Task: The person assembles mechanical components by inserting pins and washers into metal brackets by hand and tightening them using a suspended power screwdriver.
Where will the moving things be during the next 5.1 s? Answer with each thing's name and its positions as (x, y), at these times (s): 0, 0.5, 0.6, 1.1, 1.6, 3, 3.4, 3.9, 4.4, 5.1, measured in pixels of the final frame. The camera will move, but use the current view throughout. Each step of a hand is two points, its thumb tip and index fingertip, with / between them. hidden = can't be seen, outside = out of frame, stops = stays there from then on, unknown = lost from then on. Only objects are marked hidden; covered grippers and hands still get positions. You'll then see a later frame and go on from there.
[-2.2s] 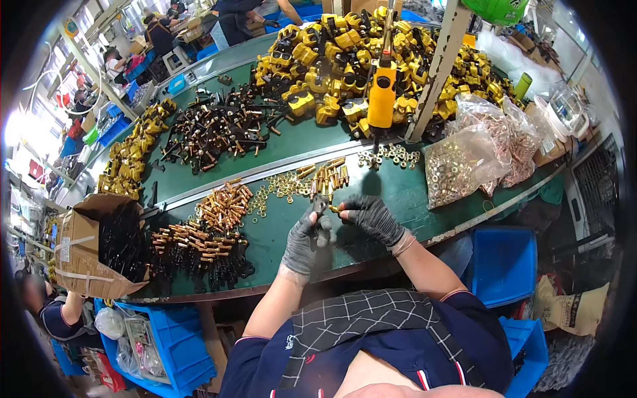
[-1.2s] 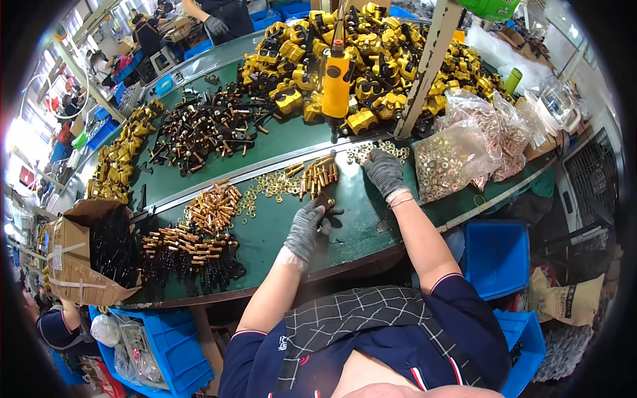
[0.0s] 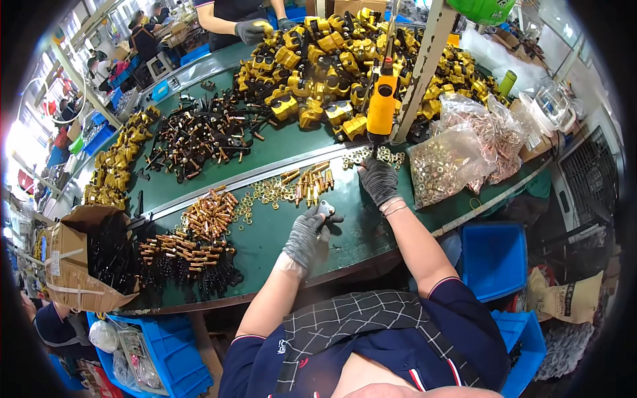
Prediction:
yellow power screwdriver: (381, 103) (381, 103) (381, 103) (381, 103) (381, 103) (347, 121) (348, 142) (340, 152) (375, 119) (318, 84)
left hand: (326, 215)/(333, 209) (324, 213)/(327, 206) (324, 213)/(328, 206) (324, 213)/(327, 207) (326, 216)/(331, 210) (328, 213)/(336, 205) (328, 214)/(332, 208) (324, 217)/(329, 209) (235, 240)/(223, 234) (285, 218)/(295, 208)
right hand: (360, 169)/(367, 167) (339, 214)/(335, 208) (337, 212)/(333, 207) (337, 213)/(329, 207) (336, 212)/(333, 207) (328, 140)/(334, 108) (323, 168)/(333, 128) (316, 177)/(328, 143) (355, 139)/(376, 116) (343, 184)/(344, 180)

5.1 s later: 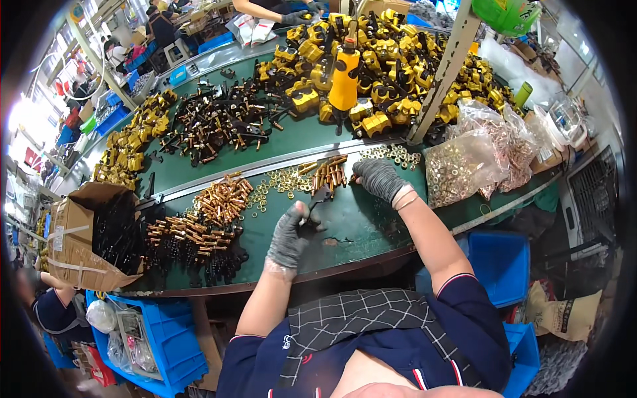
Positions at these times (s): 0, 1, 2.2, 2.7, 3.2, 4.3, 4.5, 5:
yellow power screwdriver: (344, 80) (344, 80) (344, 80) (344, 80) (344, 80) (371, 139) (371, 143) (383, 125)
black metal bracket: (320, 196) (336, 207) (341, 204) (340, 204) (343, 203) (344, 204) (344, 204) (274, 125)
brass threaded pin: (353, 178) (344, 207) (347, 206) hidden hidden hidden hidden hidden
left hand: (301, 207)/(312, 199) (327, 212)/(344, 212) (340, 209)/(345, 203) (341, 209)/(348, 203) (345, 207)/(352, 202) (346, 208)/(352, 203) (346, 209)/(352, 204) (278, 170)/(245, 145)
right hand: (359, 180)/(360, 176) (350, 208)/(350, 201) (351, 198)/(350, 200) (352, 210)/(351, 204) (370, 122)/(382, 107) (352, 163)/(361, 130) (350, 170)/(361, 138) (376, 142)/(389, 122)

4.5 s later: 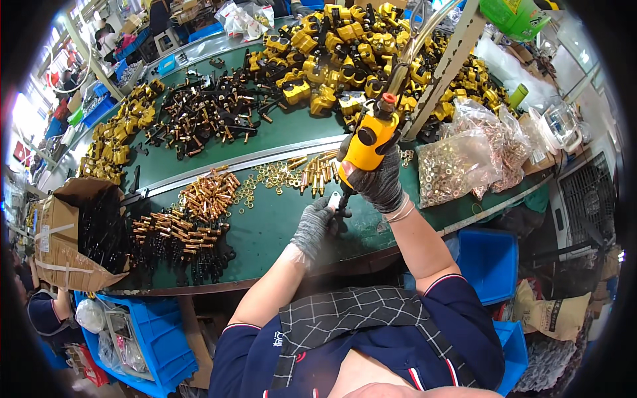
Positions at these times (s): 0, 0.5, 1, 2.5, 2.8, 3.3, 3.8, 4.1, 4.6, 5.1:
yellow power screwdriver: (369, 142) (385, 122) (376, 101) (376, 101) (376, 101) (376, 101) (376, 101) (376, 101) (376, 101) (357, 74)
black metal bracket: (333, 201) (262, 118) hidden hidden hidden hidden hidden hidden hidden hidden
black metal bracket: hidden hidden (230, 214) (326, 199) (332, 198) stops
small brass nut: (379, 176) (379, 176) (379, 176) (379, 176) (366, 182) (340, 195) hidden hidden hidden (342, 200)
left hand: (335, 207)/(341, 201) (265, 166)/(231, 139) (232, 218)/(228, 215) (321, 203)/(332, 195) (331, 203)/(338, 196) stops
right hand: (342, 167)/(355, 134) (370, 139)/(384, 118) (351, 173)/(355, 162) (358, 196)/(360, 186) (372, 180)/(376, 174) (343, 196)/(336, 194) (345, 202)/(343, 198) (343, 204)/(345, 200) (337, 202)/(344, 197) (348, 87)/(355, 68)

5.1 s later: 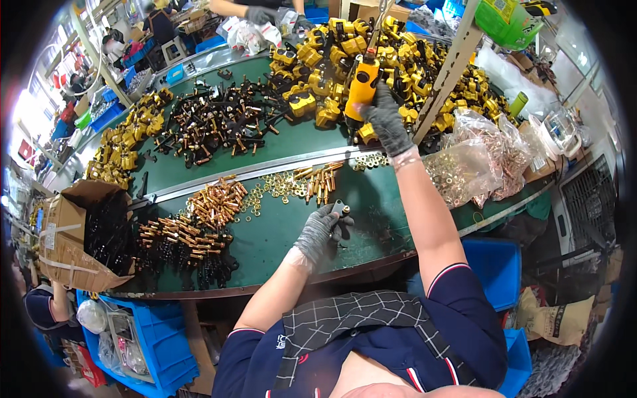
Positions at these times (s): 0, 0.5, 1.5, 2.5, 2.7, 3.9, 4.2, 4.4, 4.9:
yellow power screwdriver: (361, 90) (384, 136) (388, 144) (381, 104) stops
black metal bracket: hidden hidden hidden hidden hidden (309, 201) (323, 203) (327, 208) (334, 211)
brass threaded pin: hidden hidden hidden hidden hidden (347, 188) (334, 208) (334, 210) (343, 212)
left hand: (338, 212)/(344, 207) (338, 214)/(344, 209) (349, 219)/(351, 212) (159, 250)/(149, 241) (163, 230)/(156, 226) (307, 209)/(314, 200) (320, 211)/(326, 200) (322, 210)/(333, 206) (331, 216)/(340, 208)
right hand: (353, 101)/(360, 82) (359, 155)/(371, 122) (368, 161)/(384, 135) (292, 231)/(277, 214) (286, 252)/(273, 244) (358, 188)/(360, 187) (341, 216)/(339, 209) (341, 218)/(340, 210) (353, 211)/(352, 206)

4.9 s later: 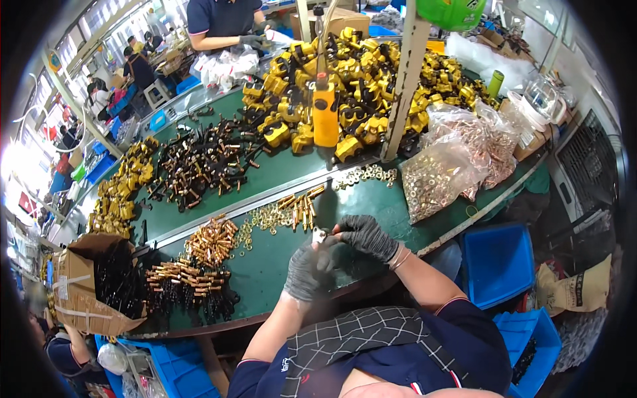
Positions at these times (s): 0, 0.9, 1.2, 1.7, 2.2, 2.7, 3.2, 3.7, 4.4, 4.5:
yellow power screwdriver: (324, 116) (324, 116) (324, 116) (324, 116) (340, 129) (329, 169) (333, 175) (377, 138) (334, 126) (334, 126)
left hand: (317, 241)/(325, 231) (319, 240)/(322, 231) (317, 240)/(322, 232) (317, 237)/(321, 233) (324, 235)/(331, 228) (323, 239)/(329, 232) (330, 237)/(333, 232) (213, 242)/(215, 238) (216, 269)/(211, 244) (228, 273)/(227, 248)
right hand: (339, 232)/(338, 226) (323, 230)/(324, 227) (326, 237)/(326, 233) (323, 238)/(328, 232) (331, 155)/(330, 137) (310, 196)/(317, 158) (315, 196)/(318, 172) (359, 152)/(371, 132) (324, 196)/(321, 190) (324, 194)/(321, 189)

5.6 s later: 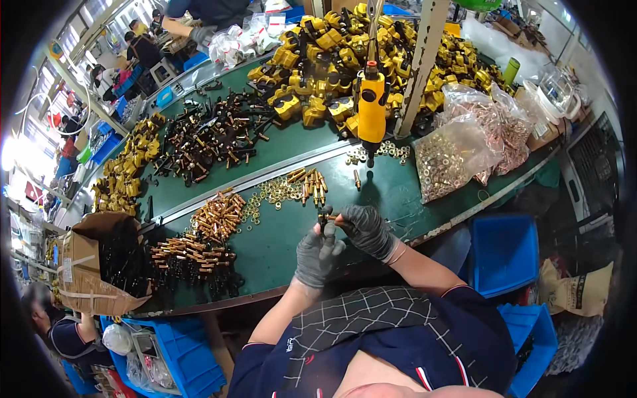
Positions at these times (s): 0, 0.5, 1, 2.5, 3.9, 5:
yellow power screwdriver: (371, 107) (371, 107) (371, 107) (371, 107) (371, 107) (341, 123)
black metal bracket: (324, 215) (330, 215) (317, 207) (329, 204) (331, 205) (335, 203)
brass threaded pin: (331, 218) (337, 216) (321, 204) hidden hidden hidden
left hand: (313, 228)/(327, 213) (323, 219)/(337, 219) (316, 212)/(325, 204) (334, 212)/(341, 204) (335, 214)/(338, 206) (333, 208)/(338, 199)
right hand: (337, 221)/(338, 215) (343, 220)/(347, 211) (384, 169)/(394, 150) (337, 217)/(338, 207) (340, 210)/(343, 203) (337, 137)/(348, 108)

